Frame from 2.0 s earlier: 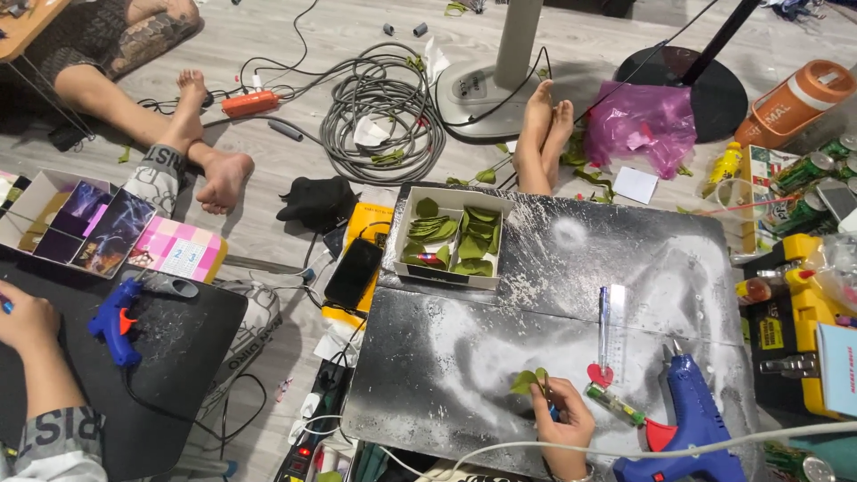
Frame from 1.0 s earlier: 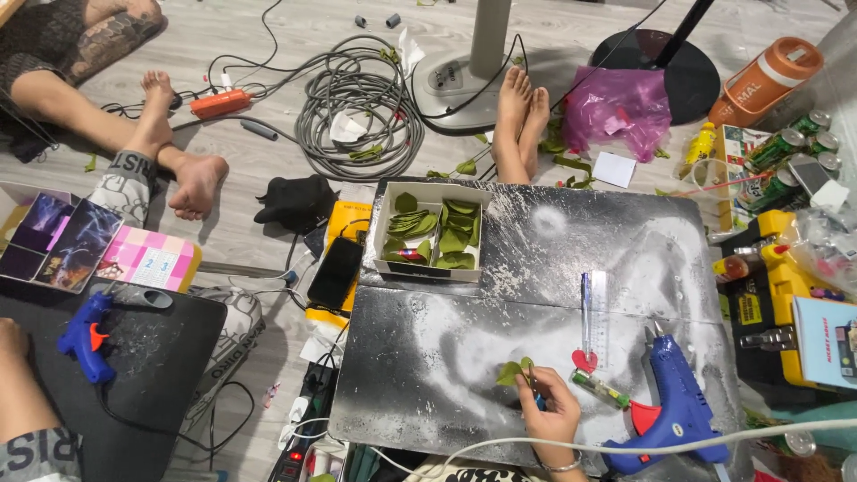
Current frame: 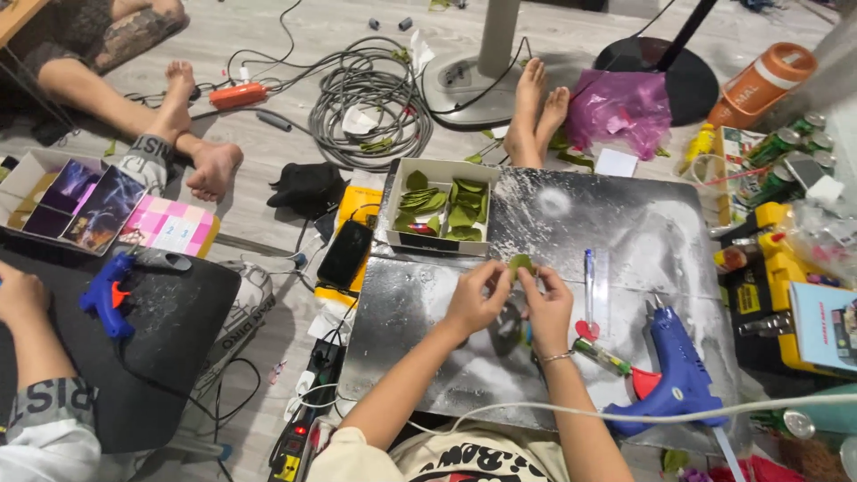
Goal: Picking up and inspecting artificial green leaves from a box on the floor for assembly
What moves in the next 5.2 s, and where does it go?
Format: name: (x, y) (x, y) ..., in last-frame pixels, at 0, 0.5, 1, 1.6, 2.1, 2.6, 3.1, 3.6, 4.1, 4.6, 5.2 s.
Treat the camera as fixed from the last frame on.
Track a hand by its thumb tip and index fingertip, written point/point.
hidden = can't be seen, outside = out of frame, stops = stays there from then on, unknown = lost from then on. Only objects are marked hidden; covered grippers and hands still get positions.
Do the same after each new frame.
green artificial leaf: (521, 265) (514, 266) (522, 275) (517, 282) (517, 283) (517, 281) (516, 283) (520, 273) (516, 266) (526, 272) (525, 275)
small blue scissors: (528, 328) hidden hidden (533, 306) (533, 305) (533, 305) (532, 304) hidden hidden hidden (534, 335)
right hand: (523, 271)/(527, 267) (515, 285)/(524, 256) (522, 281)/(514, 267) (520, 289)/(512, 267) (520, 292)/(511, 267) (519, 291)/(510, 268) (517, 289)/(510, 269) (528, 279)/(527, 268) (509, 286)/(514, 268) (526, 282)/(524, 270) (521, 283)/(519, 269)

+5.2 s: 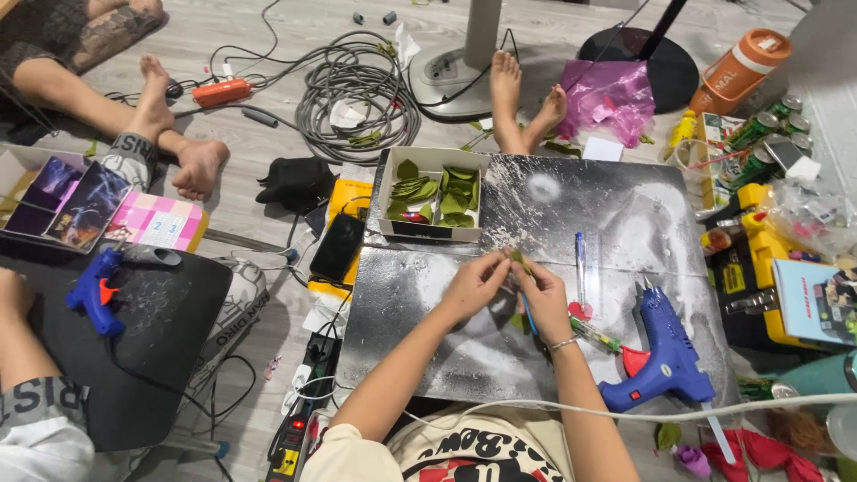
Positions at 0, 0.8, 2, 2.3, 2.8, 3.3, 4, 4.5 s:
right hand: (515, 265)/(513, 252) (512, 268)/(510, 257) (513, 268)/(508, 256) (514, 266)/(511, 255) (511, 268)/(508, 251) (513, 267)/(510, 255) (511, 266)/(507, 254) (533, 257)/(543, 237)

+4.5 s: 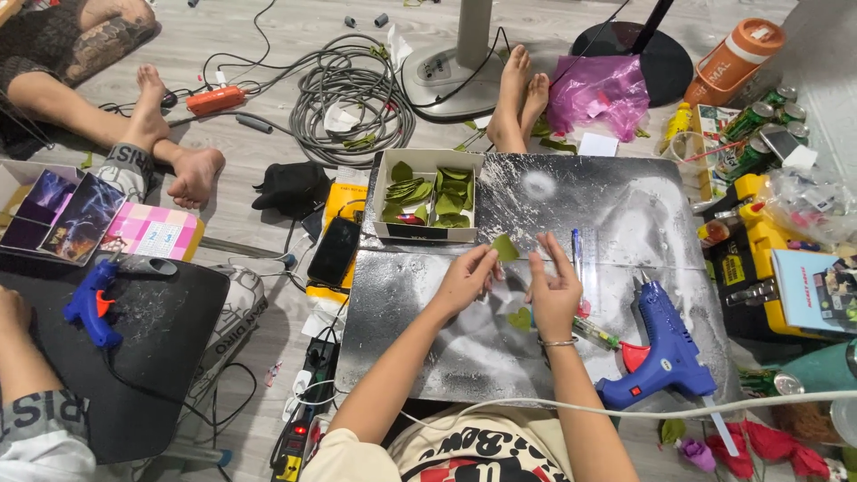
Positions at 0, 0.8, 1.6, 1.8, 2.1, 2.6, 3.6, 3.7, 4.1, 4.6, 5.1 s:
right hand: (530, 257)/(540, 237) (528, 260)/(532, 246) (515, 265)/(516, 252) (528, 262)/(538, 241) (512, 268)/(526, 237) (512, 266)/(508, 252) (512, 268)/(509, 258) (511, 268)/(508, 257) (514, 265)/(514, 255) (518, 265)/(516, 257) (523, 262)/(519, 255)

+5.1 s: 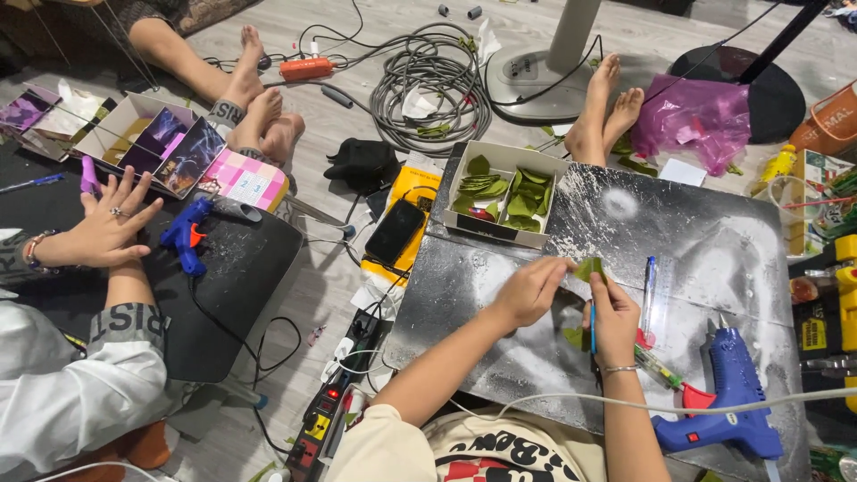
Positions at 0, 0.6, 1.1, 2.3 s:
left hand: (563, 271)/(574, 269) (554, 257)/(548, 212) (555, 259)/(552, 213) (576, 276)/(564, 217)

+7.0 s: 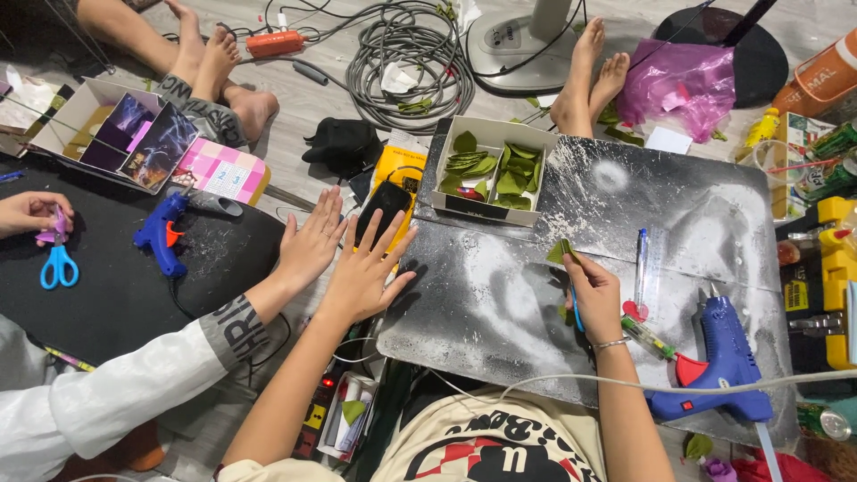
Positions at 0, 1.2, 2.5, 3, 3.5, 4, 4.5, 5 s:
green artificial leaf: (561, 250) (560, 254) (572, 253) (579, 250) (562, 238) (576, 247) (562, 236) (575, 248)
left hand: (333, 233)/(355, 203) (419, 279)/(423, 234) (565, 251)/(571, 258) (576, 257)/(574, 266) (555, 241)/(560, 248) (570, 256)/(570, 266) (557, 245)/(563, 255) (574, 254)/(576, 270)
right hand: (567, 260)/(565, 251) (567, 263)/(565, 253) (578, 263)/(579, 248) (576, 259)/(576, 247) (584, 263)/(592, 238) (580, 261)/(580, 248) (588, 265)/(614, 239) (576, 262)/(573, 248)

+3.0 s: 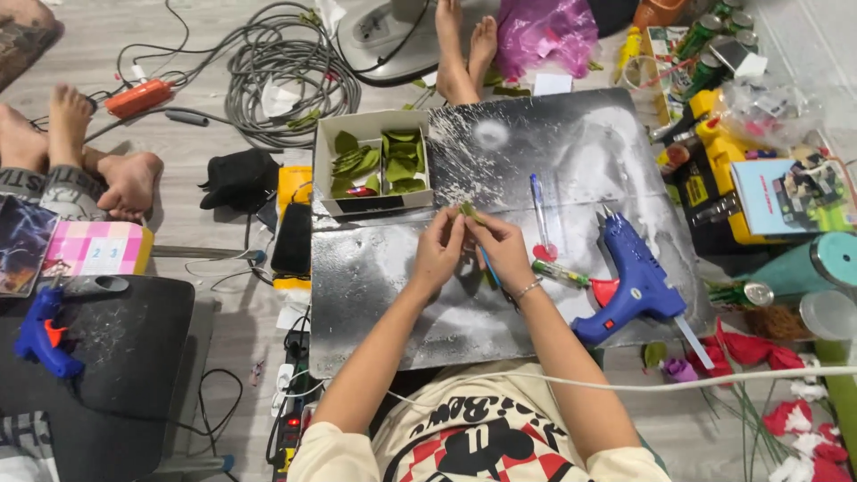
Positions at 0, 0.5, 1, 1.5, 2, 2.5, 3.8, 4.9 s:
green artificial leaf: (467, 210) (449, 204) (464, 209) (448, 202) (461, 210) (460, 210) (474, 218) (471, 215)
left hand: (464, 219)/(467, 227) (443, 210)/(451, 215) (462, 219)/(467, 228) (446, 212)/(455, 220) (459, 216)/(467, 230) (466, 220)/(474, 232) stops
right hand: (468, 220)/(466, 209) (475, 221)/(476, 195) (470, 220)/(467, 208) (479, 222)/(494, 190) (468, 223)/(462, 210) (466, 223)/(462, 209) (474, 220)/(468, 208) (471, 224)/(470, 205)

